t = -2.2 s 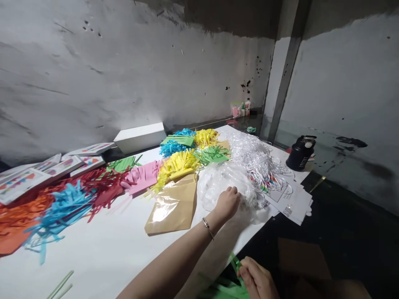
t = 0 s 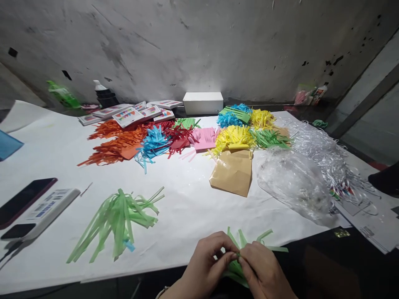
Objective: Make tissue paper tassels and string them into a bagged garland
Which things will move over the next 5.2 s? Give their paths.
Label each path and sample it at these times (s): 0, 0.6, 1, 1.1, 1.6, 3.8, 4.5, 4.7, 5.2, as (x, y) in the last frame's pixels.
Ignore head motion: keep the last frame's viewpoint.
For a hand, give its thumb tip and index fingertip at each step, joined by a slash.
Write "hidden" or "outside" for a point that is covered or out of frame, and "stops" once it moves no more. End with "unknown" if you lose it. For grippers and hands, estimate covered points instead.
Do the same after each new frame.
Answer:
green tissue paper tassel: (238, 262) (237, 263) (233, 265) (234, 263) (237, 263) hidden (114, 204) stops
thick stack of yellow fringed tissue: (234, 139) (234, 139) (234, 139) (234, 139) (234, 139) (233, 134) (221, 168) (235, 189) (233, 209)
left hand: (235, 252)/(238, 258) (236, 252)/(236, 256) (232, 247)/(234, 253) (229, 247)/(232, 254) (219, 254)/(229, 259) (234, 136)/(233, 132) (220, 150)/(220, 148) (223, 178)/(226, 172) (222, 203)/(221, 188)
right hand: (243, 255)/(241, 269) (238, 258)/(236, 266) (238, 252)/(236, 263) (239, 252)/(237, 263) (237, 258)/(232, 253) unknown

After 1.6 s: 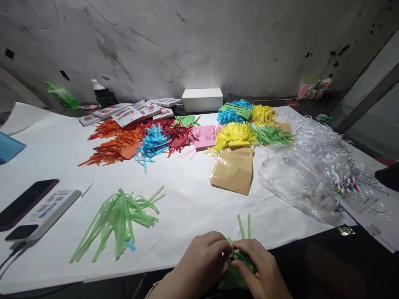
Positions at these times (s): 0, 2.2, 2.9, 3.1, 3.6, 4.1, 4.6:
green tissue paper tassel: (238, 262) hidden (112, 205) stops
thick stack of yellow fringed tissue: (234, 136) (233, 131) (220, 167) (235, 188) (233, 209) (231, 215) (234, 213)
left hand: (219, 254)/(229, 259) (234, 133)/(233, 129) (219, 148)/(219, 145) (222, 177)/(225, 170) (221, 203)/(220, 187) (218, 207)/(223, 192) (221, 203)/(223, 190)

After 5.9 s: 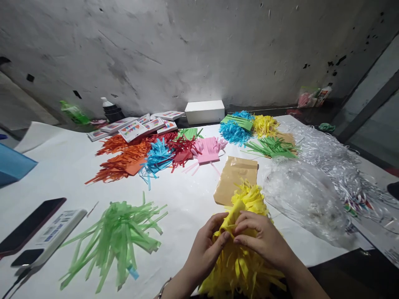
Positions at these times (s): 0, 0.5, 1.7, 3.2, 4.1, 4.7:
thick stack of yellow fringed tissue: (242, 241) (241, 240) (242, 240) (241, 240) (236, 243) (186, 196)
left hand: (230, 231)/(231, 216) (229, 232)/(230, 217) (230, 233)/(231, 218) (229, 229)/(233, 216) (215, 226)/(228, 210) (164, 179)/(164, 180)
right hand: (232, 236)/(232, 240) (232, 238)/(233, 239) (233, 236)/(232, 242) (240, 229)/(232, 227) (243, 212)/(234, 213) unknown

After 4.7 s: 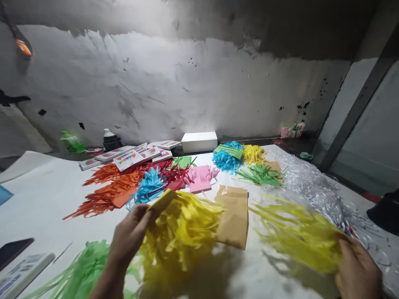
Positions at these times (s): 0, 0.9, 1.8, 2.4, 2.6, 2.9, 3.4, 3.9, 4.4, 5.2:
thick stack of yellow fringed tissue: (176, 231) (232, 177) stops
yellow fringed tissue sheet: hidden (262, 249) (230, 279) (231, 291) outside outside (259, 278) outside (212, 290) (211, 295)
left hand: (156, 211)/(156, 213) (254, 242)/(258, 243) (217, 253)/(222, 235) (199, 243)/(199, 229) (214, 259)/(209, 266) (220, 294)/outside outside outside/(157, 292) outside outside

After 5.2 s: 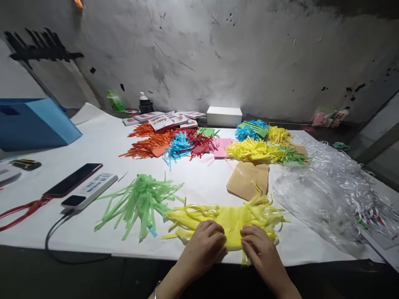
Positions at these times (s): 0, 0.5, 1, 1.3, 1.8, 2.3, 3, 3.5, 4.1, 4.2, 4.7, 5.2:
yellow fringed tissue sheet: (231, 226) (232, 225) (234, 225) (234, 224) (234, 224) (230, 233) (231, 232) (226, 231) (230, 233) (230, 233) (228, 227) (219, 230)
left hand: (224, 247)/(225, 245) (222, 240)/(227, 244) (223, 239)/(226, 244) (224, 244)/(225, 246) (221, 237)/(229, 239) (218, 237)/(221, 242) (218, 216)/(218, 222) (216, 218)/(220, 216) (219, 237)/(224, 238) (217, 236)/(222, 238) (217, 220)/(215, 227) (172, 220)/(183, 209)
right hand: (244, 241)/(240, 244) (248, 243)/(244, 247) (262, 243)/(256, 241) (253, 244)/(247, 245) (247, 237)/(240, 230) (243, 236)/(238, 241) (238, 255)/(243, 258) (237, 231)/(231, 236) (242, 235)/(236, 239) (243, 234)/(238, 238) (239, 219)/(235, 219) (238, 229)/(234, 237)

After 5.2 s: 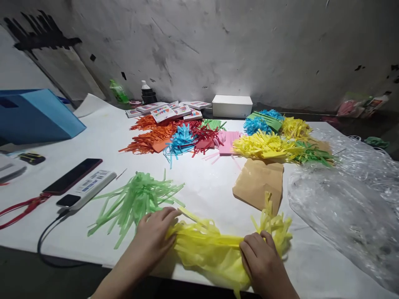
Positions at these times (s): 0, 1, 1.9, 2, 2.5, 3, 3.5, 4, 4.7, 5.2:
yellow fringed tissue sheet: (223, 245) (234, 249) (232, 250) (232, 249) (231, 250) (231, 248) (232, 247) (231, 246) (223, 239) (274, 255)
yellow fringed tissue sheet: hidden hidden hidden hidden hidden hidden hidden hidden (245, 223) (197, 207)
left hand: (169, 230)/(182, 216) (233, 254)/(232, 259) (217, 245)/(219, 251) (218, 242)/(219, 249) (228, 250)/(226, 251) (221, 245)/(223, 253) (227, 247)/(225, 252) (226, 247)/(225, 252) (217, 244)/(225, 225) (268, 268)/(275, 262)
right hand: (246, 247)/(241, 254) (243, 255)/(239, 261) (251, 252)/(245, 256) (249, 247)/(246, 255) (234, 251)/(234, 256) (245, 255)/(238, 256) (246, 249)/(238, 254) (239, 249)/(236, 259) (276, 234)/(271, 230) (281, 269)/(271, 262)

